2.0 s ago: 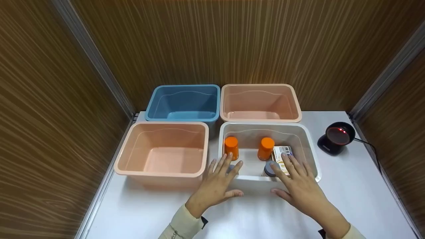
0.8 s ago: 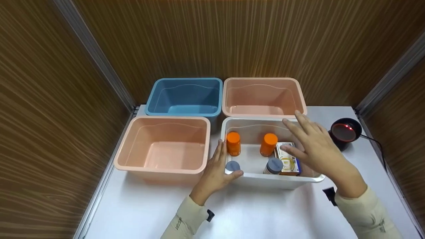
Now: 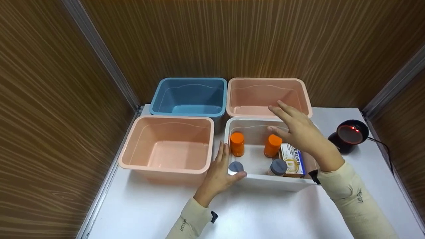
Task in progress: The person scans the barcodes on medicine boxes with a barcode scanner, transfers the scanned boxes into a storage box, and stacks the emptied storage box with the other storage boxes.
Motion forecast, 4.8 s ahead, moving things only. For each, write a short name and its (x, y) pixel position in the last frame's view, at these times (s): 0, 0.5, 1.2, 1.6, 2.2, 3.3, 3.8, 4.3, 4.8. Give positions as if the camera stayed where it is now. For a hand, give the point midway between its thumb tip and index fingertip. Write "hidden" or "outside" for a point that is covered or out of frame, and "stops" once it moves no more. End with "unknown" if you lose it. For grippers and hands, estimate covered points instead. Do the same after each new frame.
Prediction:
right hand: (271, 118) (267, 114) (252, 120) (248, 125) (242, 133) (238, 137) (240, 140) (239, 139) (239, 134)

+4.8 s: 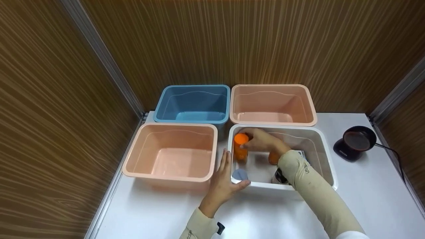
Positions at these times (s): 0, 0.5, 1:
orange medicine bottle: (241, 146) (241, 142) (244, 133)
right hand: (242, 141) (243, 136) (248, 126)

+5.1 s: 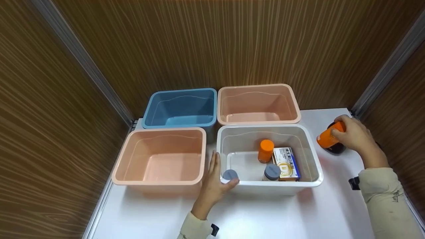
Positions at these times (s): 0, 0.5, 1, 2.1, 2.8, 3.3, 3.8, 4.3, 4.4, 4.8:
orange medicine bottle: (330, 135) (332, 135) (337, 140) (335, 139) (329, 135) (328, 138) (327, 134) (333, 127) (332, 122) (304, 102)
right hand: (337, 124) (336, 128) (343, 132) (341, 127) (334, 126) (332, 126) (332, 125) (337, 116) (334, 111) (309, 90)

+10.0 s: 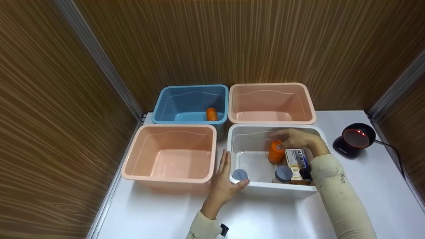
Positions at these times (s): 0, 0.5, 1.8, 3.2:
orange medicine bottle: (276, 152) (275, 153) (266, 151) (268, 132)
right hand: (276, 142) (277, 144) (270, 145) (272, 126)

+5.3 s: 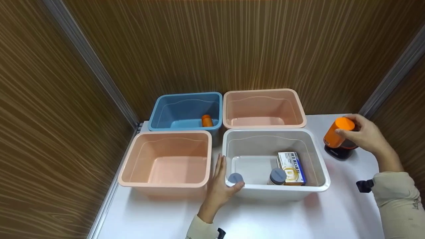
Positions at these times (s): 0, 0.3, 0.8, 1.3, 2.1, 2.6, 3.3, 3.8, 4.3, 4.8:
orange medicine bottle: (338, 132) (337, 141) (339, 145) (340, 146) (337, 144) (336, 142) (337, 147) (337, 146) (336, 146) (336, 151)
right hand: (342, 123) (342, 132) (341, 138) (338, 135) (339, 134) (339, 132) (337, 138) (339, 138) (339, 140) (338, 142)

